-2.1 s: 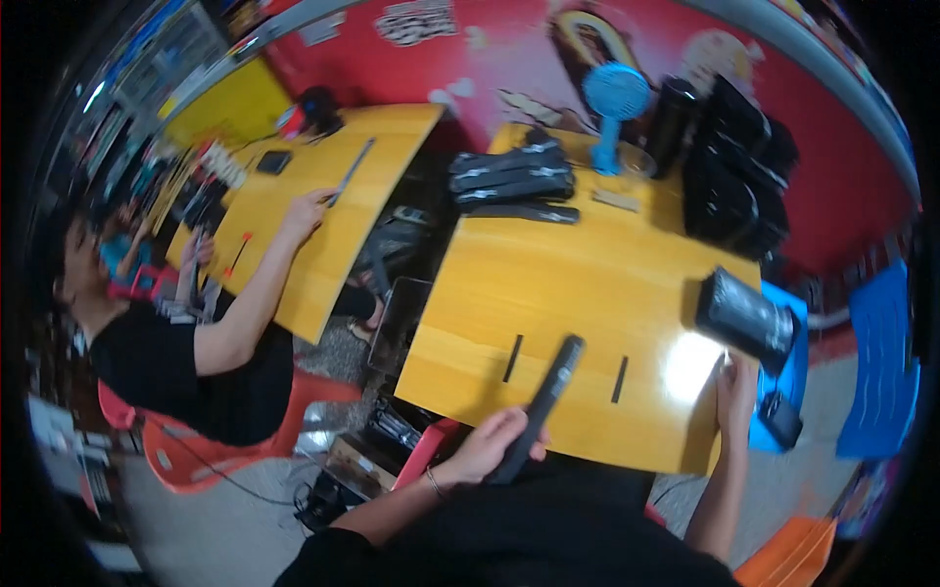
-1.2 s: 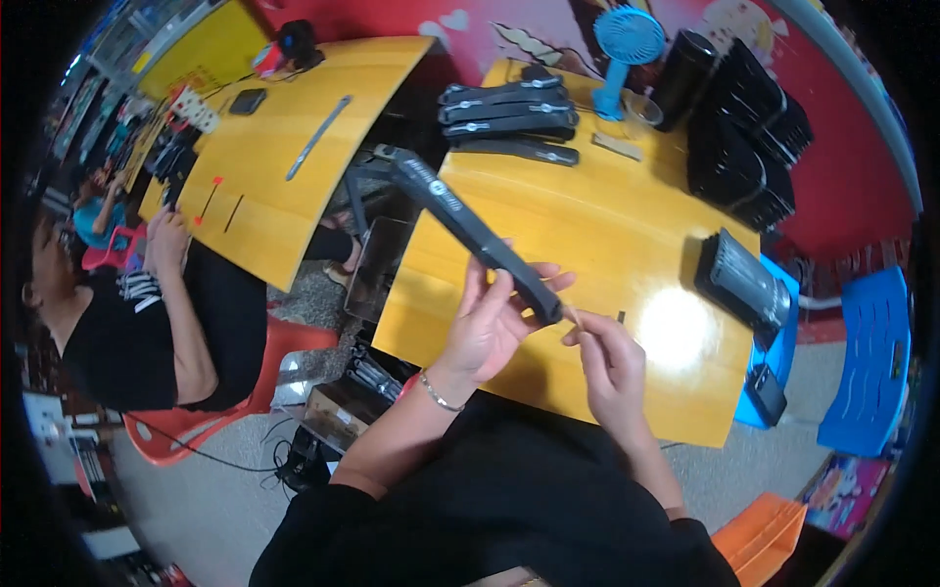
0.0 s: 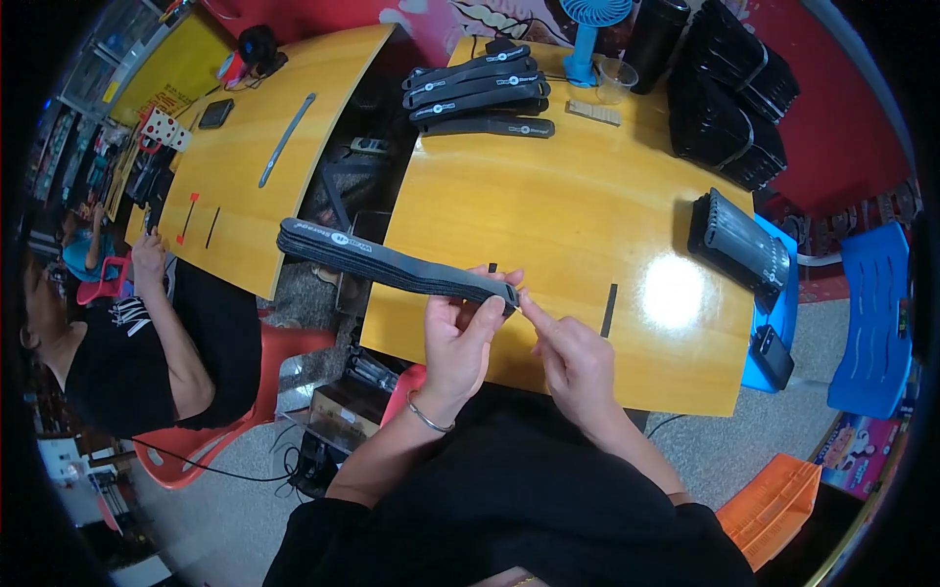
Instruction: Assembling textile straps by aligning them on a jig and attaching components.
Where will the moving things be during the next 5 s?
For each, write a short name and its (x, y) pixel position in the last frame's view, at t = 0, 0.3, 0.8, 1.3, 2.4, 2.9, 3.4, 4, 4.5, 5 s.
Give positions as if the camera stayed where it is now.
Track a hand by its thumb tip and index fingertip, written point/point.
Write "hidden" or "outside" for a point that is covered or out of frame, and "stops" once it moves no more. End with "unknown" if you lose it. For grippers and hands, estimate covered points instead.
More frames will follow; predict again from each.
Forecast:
stack of black straps: (397, 267) (403, 330) (409, 325) (421, 252) (487, 250) (545, 282) (394, 300) (477, 238) (441, 254) (414, 273)
black strap with buckle: hidden hidden hidden hidden hidden (569, 323) (717, 167) (647, 198) (657, 205) (657, 205)
thin wooden stick: (523, 311) (528, 317) (510, 294) (507, 309) hidden hidden hidden (651, 261) (610, 284) (542, 319)
left hand: (502, 299)/(488, 265) (509, 305)/(494, 276) (529, 314)/(495, 273) (513, 320)/(512, 283) (543, 337)/(538, 292) (511, 371)/(530, 357) (376, 362)/(398, 372) (486, 300)/(517, 290) (523, 303)/(523, 271) (524, 304)/(512, 267)
right hand: (544, 339)/(529, 297) (546, 333)/(531, 291) (529, 316)/(525, 285) (542, 319)/(529, 304) (545, 355)/(543, 329) (606, 299)/(602, 304) (755, 239)/(757, 233) (672, 266)/(665, 245) (630, 307)/(630, 271) (565, 335)/(552, 291)

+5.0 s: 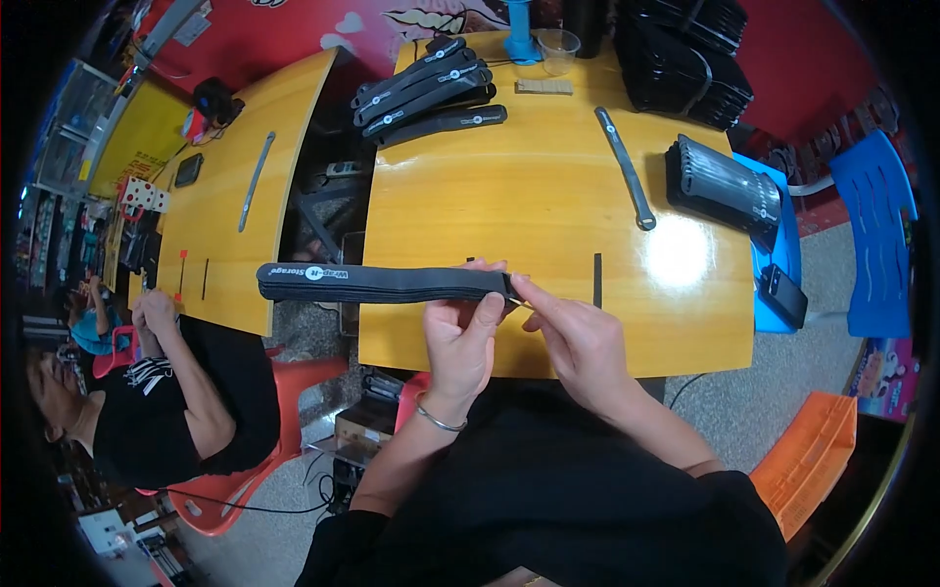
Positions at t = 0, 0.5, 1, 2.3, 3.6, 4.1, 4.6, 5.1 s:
stack of black straps: (385, 283) (382, 280) (415, 293) (439, 238) (558, 284) (430, 318) (387, 258) (392, 254)
black strap with buckle: hidden hidden hidden hidden (608, 276) (774, 214) (641, 69) (627, 161)
left hand: (499, 292)/(481, 258) (502, 285)/(482, 253) (520, 285)/(495, 256) (519, 303)/(512, 262) (523, 380)/(534, 375) (420, 403)/(426, 397) (376, 316)/(425, 339) (387, 305)/(426, 327)
right hand: (550, 316)/(524, 274) (542, 309)/(518, 266) (537, 309)/(519, 272) (526, 320)/(524, 269) (652, 214)/(635, 219) (888, 147)/(871, 118) (692, 21)/(684, 4) (697, 96)/(684, 72)

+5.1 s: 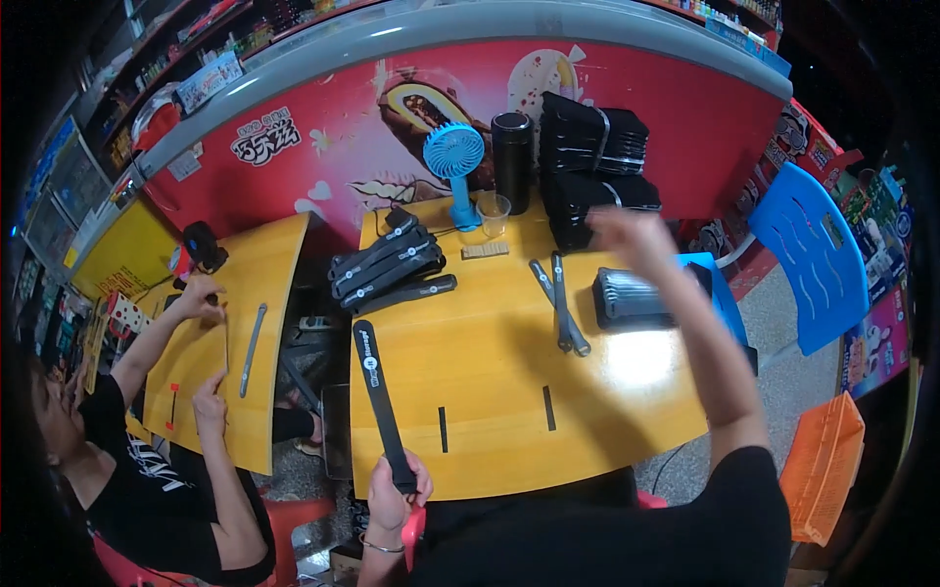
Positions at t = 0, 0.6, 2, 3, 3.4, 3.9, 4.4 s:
stack of black straps: (382, 408) (390, 371) (458, 374) (382, 409) (381, 444) (380, 463) (375, 444)
thin wooden stick: hidden hidden (874, 319) (506, 425) (501, 430) stops
left hand: (382, 447)/(415, 462) (393, 416)/(428, 422) (540, 429)/(544, 402) (485, 424)/(468, 389) (489, 428)/(463, 399) (486, 428)/(452, 409) (480, 425)/(452, 404)
right hand: (610, 236)/(597, 218) outside (906, 345)/(900, 300) (527, 436)/(503, 399) (523, 439)/(497, 404) (510, 434)/(493, 404) (510, 444)/(489, 404)

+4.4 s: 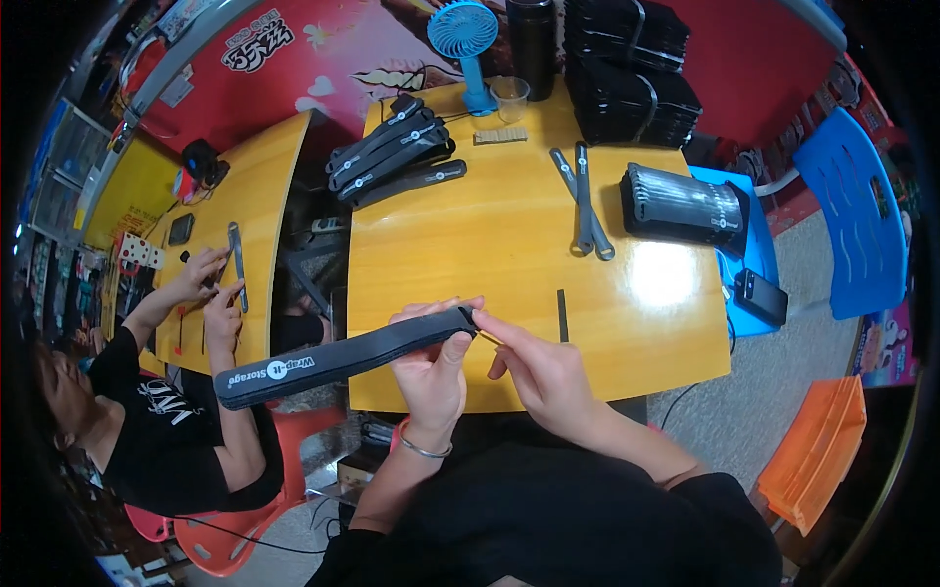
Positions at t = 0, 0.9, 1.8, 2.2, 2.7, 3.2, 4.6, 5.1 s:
stack of black straps: (350, 355) (346, 351) (378, 301) (385, 299) (465, 294) (447, 278) (457, 226) (499, 196)
black strap with buckle: (582, 203) (582, 203) (582, 203) (582, 203) (582, 203) (582, 203) (582, 203) (575, 173)
black strap with buckle: hidden hidden hidden hidden (490, 321) hidden (510, 175) (510, 175)
left hand: (473, 333)/(442, 306) (465, 328)/(438, 300) (478, 340)/(462, 297) (484, 329)/(462, 281) (482, 368)/(490, 340) (482, 358)/(495, 336) (487, 287)/(493, 280) (559, 240)/(544, 228)
right hand: (509, 358)/(484, 308) (486, 338)/(468, 305) (496, 336)/(479, 320) (502, 329)/(488, 319) (540, 302)/(522, 291) (513, 374)/(502, 321) (577, 255)/(579, 225) (597, 229)/(604, 226)

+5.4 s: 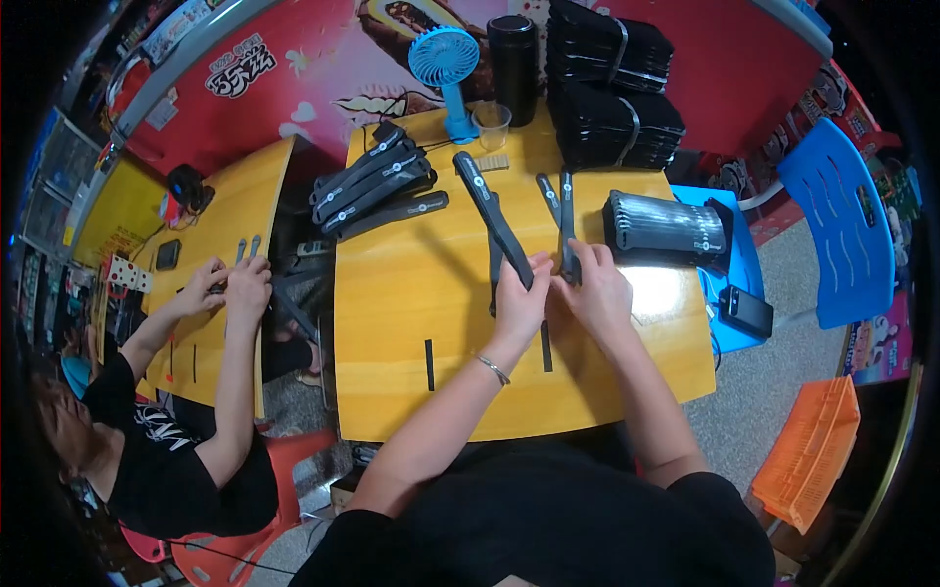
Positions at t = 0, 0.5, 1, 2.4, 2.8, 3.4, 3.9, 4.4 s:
stack of black straps: (493, 220) (484, 222) (509, 175) (497, 178) (470, 200) (433, 252) (417, 293) (387, 279)
black strap with buckle: (558, 217) (557, 213) (558, 206) (544, 219) (525, 238) (500, 260) (568, 246) (493, 320)
black strap with buckle: (568, 225) (565, 215) (563, 210) (551, 220) (534, 239) (518, 276) (571, 287) (528, 299)
left hand: (549, 263)/(536, 252) (540, 259)/(531, 252) (563, 216)/(548, 215) (547, 227)/(530, 227) (529, 260)/(508, 261) (517, 300)/(493, 308) (502, 316)/(492, 329) (518, 322)/(497, 305)
right hand: (564, 272)/(580, 241) (574, 259)/(580, 255) (575, 226)/(582, 217) (596, 169)/(611, 103) (600, 159)/(613, 99) (550, 266)/(562, 245) (551, 302)/(557, 255) (527, 365)/(533, 311)

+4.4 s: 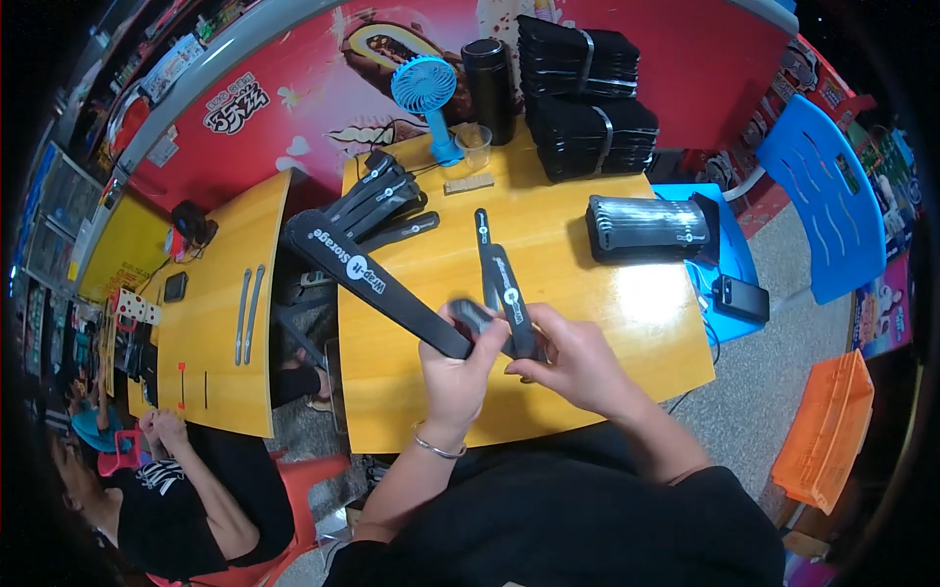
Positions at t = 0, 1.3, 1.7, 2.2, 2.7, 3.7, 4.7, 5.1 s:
stack of black straps: (382, 291) (254, 310) (302, 265) (297, 279) (339, 224) (400, 212) (358, 362) (356, 379)
black strap with buckle: (482, 323) (375, 341) (422, 314) (409, 325) (434, 287) (501, 240) (493, 257) (493, 257)
black strap with buckle: (513, 301) (526, 251) (560, 232) (566, 239) stops
black strap with buckle: (485, 260) (485, 260) (485, 260) (486, 257) (530, 232) (537, 244) stops
thin wooden stick: hidden hidden (623, 312) hidden hidden (498, 294) (469, 363) (470, 362)
left hand: (503, 321)/(484, 307) (347, 310)/(345, 310) (395, 283)/(395, 281) (385, 295)/(380, 297) (417, 250)/(408, 263) (413, 241)/(435, 240) (446, 356)/(421, 327) (453, 361)/(424, 332)
right hand: (518, 364)/(519, 313) (549, 279)/(549, 262) (577, 270)/(567, 253) (501, 312)/(498, 288) (544, 281)/(545, 260) (507, 297)/(507, 279) (476, 366)/(465, 332) (480, 365)/(467, 342)

